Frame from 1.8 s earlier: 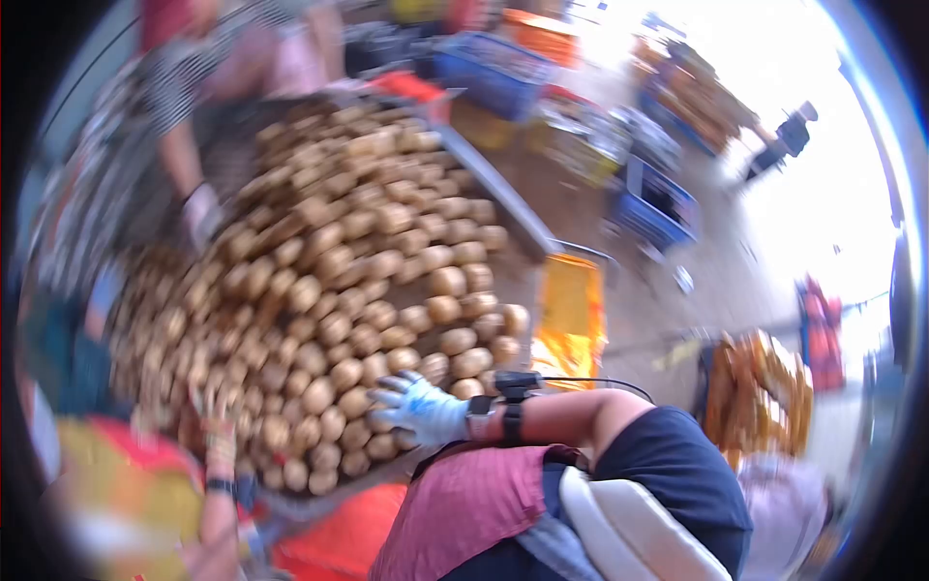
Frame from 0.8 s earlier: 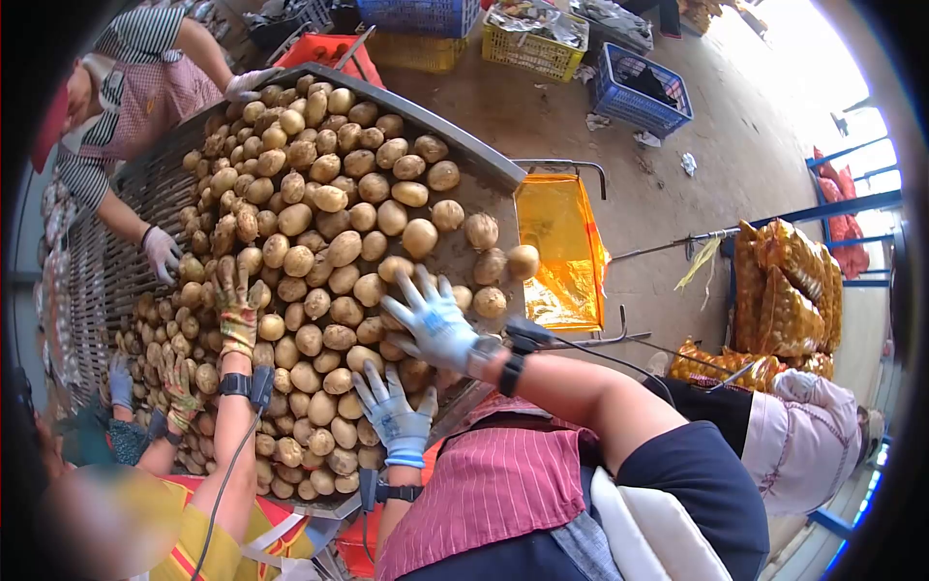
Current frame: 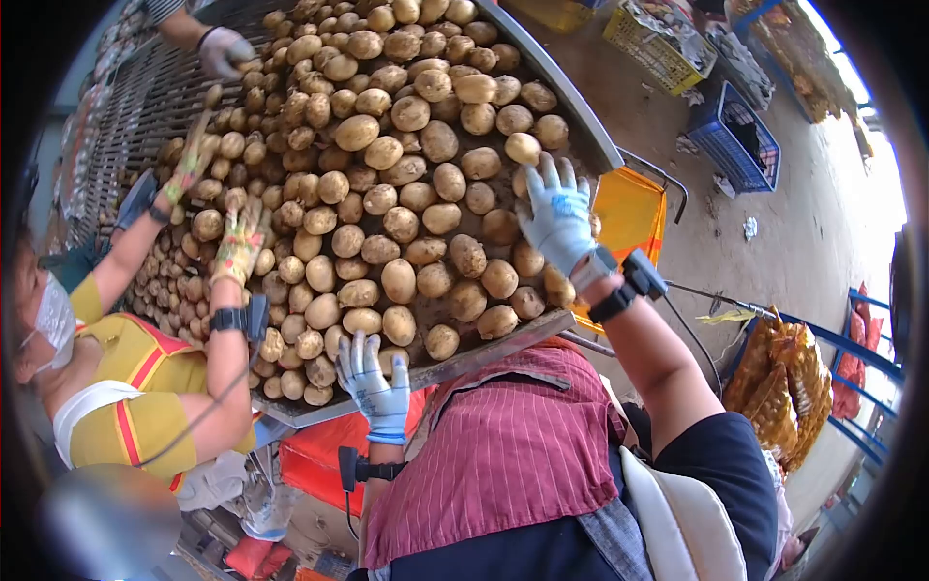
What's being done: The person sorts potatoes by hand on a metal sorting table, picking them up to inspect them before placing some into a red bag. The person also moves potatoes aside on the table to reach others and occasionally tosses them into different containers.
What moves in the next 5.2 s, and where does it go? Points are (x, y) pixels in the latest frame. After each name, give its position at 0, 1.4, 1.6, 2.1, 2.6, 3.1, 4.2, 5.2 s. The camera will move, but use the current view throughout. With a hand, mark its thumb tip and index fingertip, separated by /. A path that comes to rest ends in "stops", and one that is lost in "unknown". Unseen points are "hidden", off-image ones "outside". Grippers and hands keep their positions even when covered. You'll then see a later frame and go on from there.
handful of potatoes: hidden (371, 366) (396, 345) (380, 376) (361, 379) (357, 378) hidden hidden
handful of potatoes: hidden hidden hidden hidden hidden hidden (336, 348) (316, 379)
left hand: (403, 356)/(379, 335) (348, 344)/(362, 338) (394, 345)/(398, 321) (345, 364)/(378, 342) (311, 381)/(343, 344) (307, 405)/(331, 341) (342, 336)/(308, 332) (277, 379)/(302, 358)
right hand: (508, 214)/(513, 176) (467, 258)/(448, 236) (434, 330)/(405, 301) (382, 186)/(362, 182) (352, 301)/(353, 282) (360, 260)/(365, 243) (317, 305)/(303, 289) (341, 220)/(322, 200)

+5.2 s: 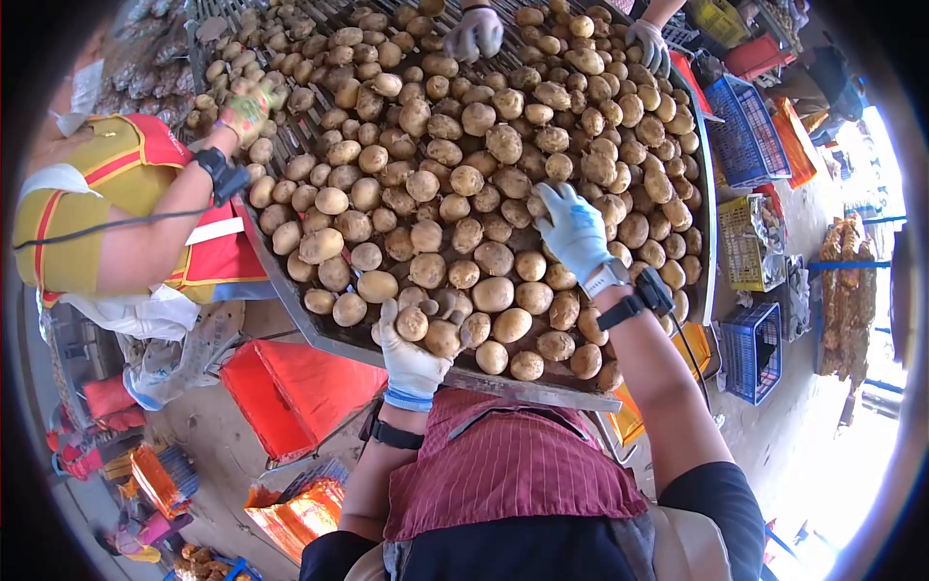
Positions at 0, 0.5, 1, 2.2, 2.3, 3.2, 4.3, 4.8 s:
handful of potatoes: (428, 330) (426, 332) (252, 409) hidden hidden hidden hidden hidden
handful of potatoes: hidden hidden hidden (396, 333) (401, 332) (362, 360) (365, 363) (345, 440)
pair of potatoes: hidden hidden hidden hidden hidden hidden (454, 196) (332, 347)
left hand: (382, 301)/(424, 300) (386, 310)/(431, 290) (233, 414)/(240, 401) (347, 329)/(402, 287) (350, 332)/(397, 290) (315, 368)/(349, 324) (317, 369)/(353, 328) (310, 456)/(321, 419)
right hand: (543, 216)/(542, 188) (483, 224)/(485, 177) (484, 235)/(481, 194) (487, 261)/(484, 240) (444, 284)/(441, 261) (369, 247)/(366, 229) (445, 179)/(446, 170) (318, 340)/(314, 328)

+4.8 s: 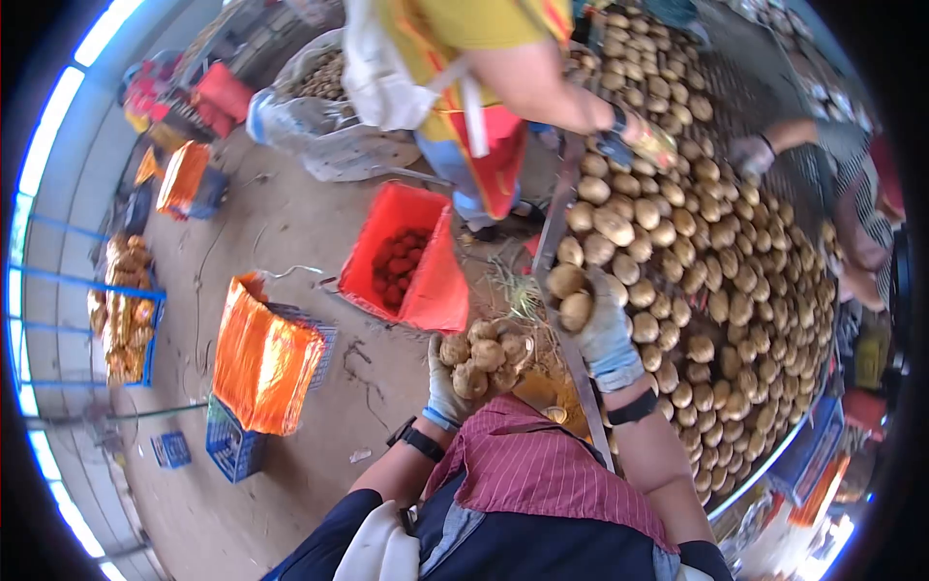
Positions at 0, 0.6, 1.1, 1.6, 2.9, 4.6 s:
left hand: (427, 334)/(485, 325) (236, 128)/(260, 109) (612, 234)/(613, 236) (702, 293)/(701, 277) (543, 272)/(534, 262) (436, 236)/(440, 235)
right hand: (576, 283)/(568, 269) (545, 320)/(541, 302) (641, 450)/(673, 434) (660, 459)/(682, 448) (576, 332)/(588, 301) (697, 564)/(712, 555)

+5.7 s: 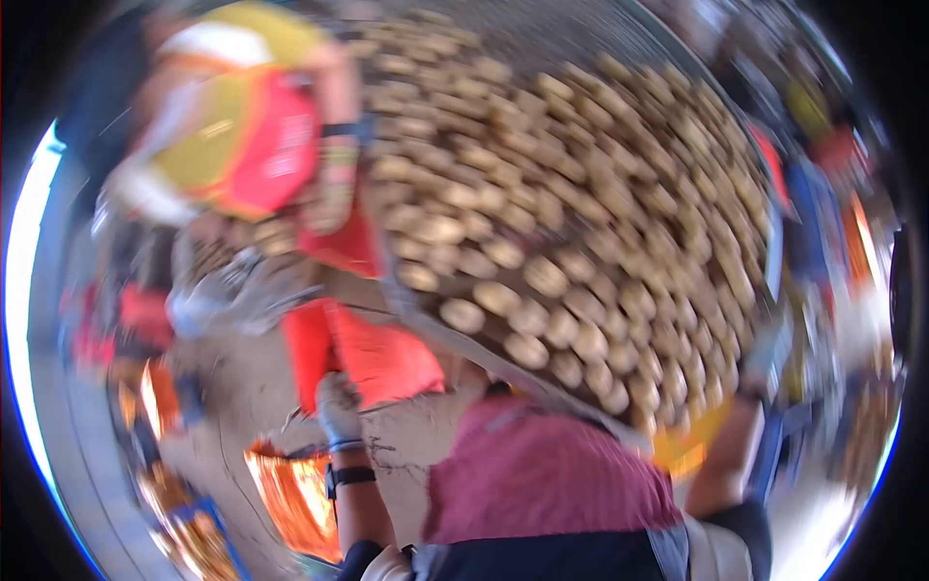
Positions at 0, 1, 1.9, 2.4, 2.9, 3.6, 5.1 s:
handful of potatoes: hidden hidden (587, 378) (548, 359) (394, 365) hidden hidden
left hand: (326, 380)/(333, 375) (611, 306)/(620, 285) (592, 343)/(604, 358) (509, 332)/(556, 328) (345, 369)/(379, 343) (391, 315)/(390, 314) (584, 393)/(571, 370)
right hand: (775, 304)/(767, 289) (656, 390)/(664, 380) (638, 364)/(649, 337) (648, 298)/(664, 277) (626, 348)/(633, 329) (532, 294)/(540, 268) (665, 367)/(679, 351)

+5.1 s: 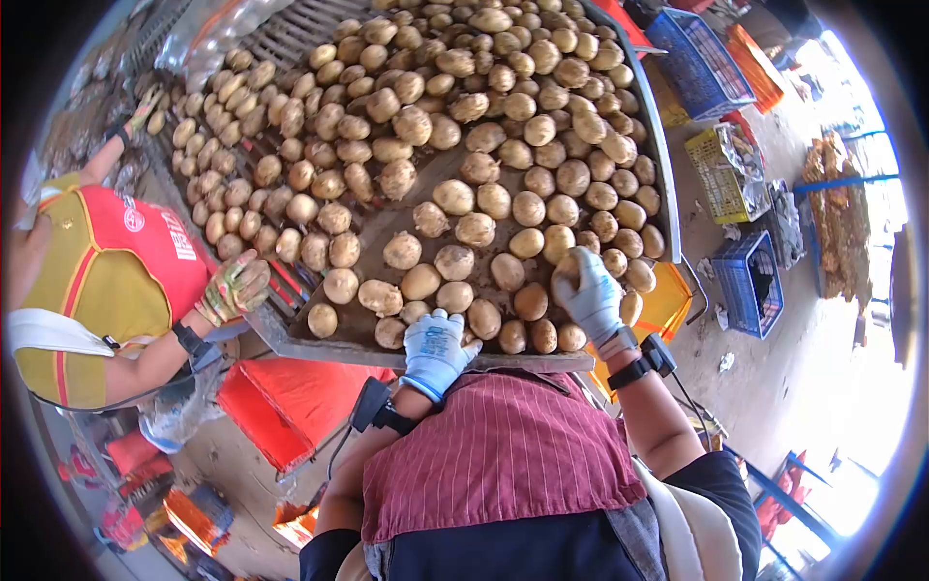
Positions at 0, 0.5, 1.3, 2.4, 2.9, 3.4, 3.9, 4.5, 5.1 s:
handful of potatoes: hidden (415, 341) (400, 332) (342, 371) (389, 334) (386, 347) (401, 342) (466, 316) (408, 317)
left hand: (479, 346)/(455, 329) (372, 318)/(418, 320) (354, 307)/(406, 306) (308, 381)/(321, 346) (398, 344)/(359, 300) (418, 355)/(349, 320) (358, 329)/(390, 298) (424, 270)/(479, 264) (371, 298)/(414, 269)
right hand: (555, 280)/(566, 255) (533, 168)/(561, 142) (482, 198)/(482, 167) (691, 141)/(680, 130) (580, 227)/(598, 211) (507, 192)/(514, 176) (618, 121)/(623, 120) (508, 287)/(511, 273) (495, 157)/(512, 129)

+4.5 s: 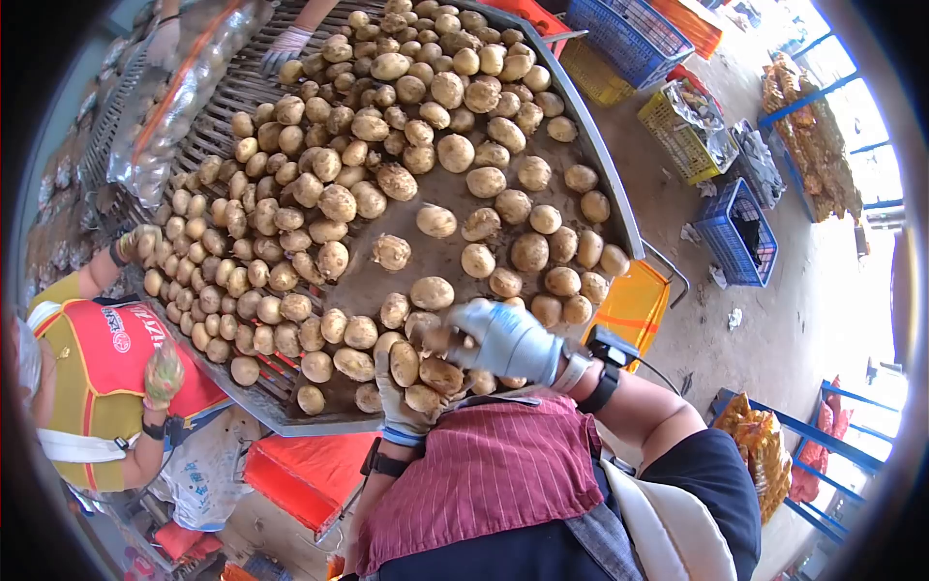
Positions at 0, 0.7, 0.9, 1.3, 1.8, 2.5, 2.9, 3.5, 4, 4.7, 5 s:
handful of potatoes: (424, 379) (377, 388) (365, 361) (355, 370) (344, 376) (357, 380) (331, 390) (361, 546) (263, 568) hidden hidden
left hand: (375, 348)/(426, 326) (341, 378)/(371, 343) (318, 361)/(345, 321) (305, 367)/(330, 331) (343, 364)/(324, 346) (314, 384)/(333, 352) (287, 402)/(299, 364) (344, 570)/(338, 535) outside/(246, 570) (307, 514)/(307, 506) (297, 478)/(299, 470)
right hand: (452, 346)/(455, 331) (415, 219)/(427, 182) (406, 366)/(386, 325) (365, 155)/(382, 132) (400, 174)/(380, 151) (425, 178)/(403, 165) (359, 307)/(343, 280) (367, 537)/(346, 523) (249, 550)/(241, 543) (299, 502)/(299, 490) (271, 434)/(268, 416)

